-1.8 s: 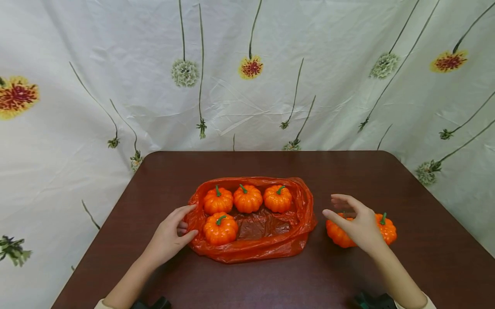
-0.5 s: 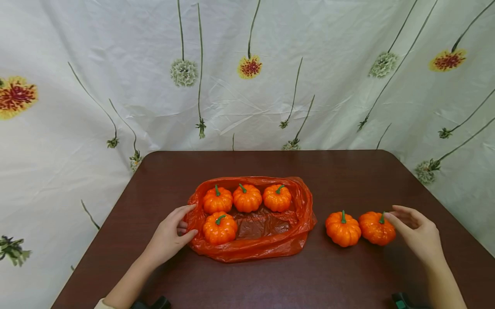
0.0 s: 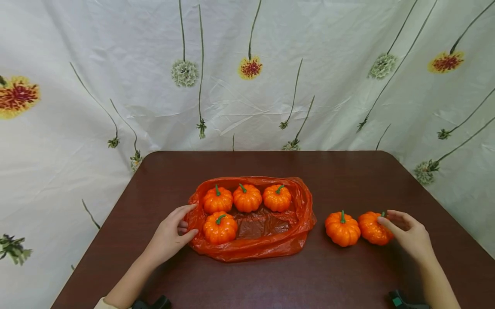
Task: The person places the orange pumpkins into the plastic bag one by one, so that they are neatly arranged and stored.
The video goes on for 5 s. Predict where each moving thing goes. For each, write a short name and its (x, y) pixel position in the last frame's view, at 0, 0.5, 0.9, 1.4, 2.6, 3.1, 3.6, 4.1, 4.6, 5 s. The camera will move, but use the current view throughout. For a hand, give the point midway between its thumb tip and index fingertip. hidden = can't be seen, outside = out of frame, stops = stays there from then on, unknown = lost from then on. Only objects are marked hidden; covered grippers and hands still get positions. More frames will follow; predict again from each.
small orange pumpkin: (375, 228) (376, 229) (377, 228) (377, 223) (346, 206) (314, 205) (286, 209) (267, 216) (256, 222) (253, 225)
right hand: (373, 215) (370, 216) (370, 217) (373, 213) (341, 193) (306, 192) (276, 195) (256, 202) (243, 207) (241, 211)

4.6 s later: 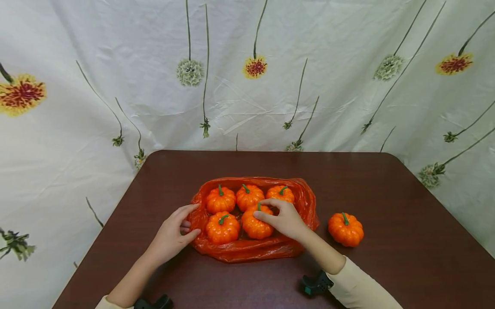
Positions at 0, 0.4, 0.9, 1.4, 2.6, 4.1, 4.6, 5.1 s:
small orange pumpkin: (346, 230) (346, 230) (346, 230) (346, 230) (346, 230) (345, 229) (345, 228) (337, 216)
right hand: (246, 207) (244, 211) (244, 215) (247, 212) (316, 191) (331, 214) (331, 213) (324, 201)

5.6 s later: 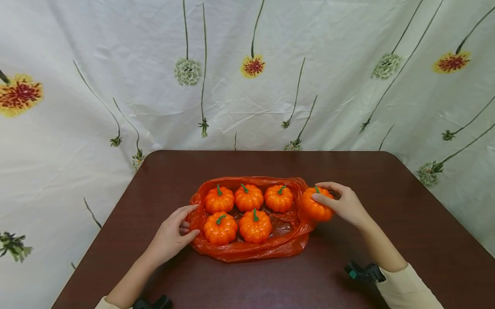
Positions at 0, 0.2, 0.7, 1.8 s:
small orange pumpkin: (317, 205) (309, 203) (292, 207) (287, 225)
right hand: (304, 191) (297, 190) (278, 194) (271, 212)

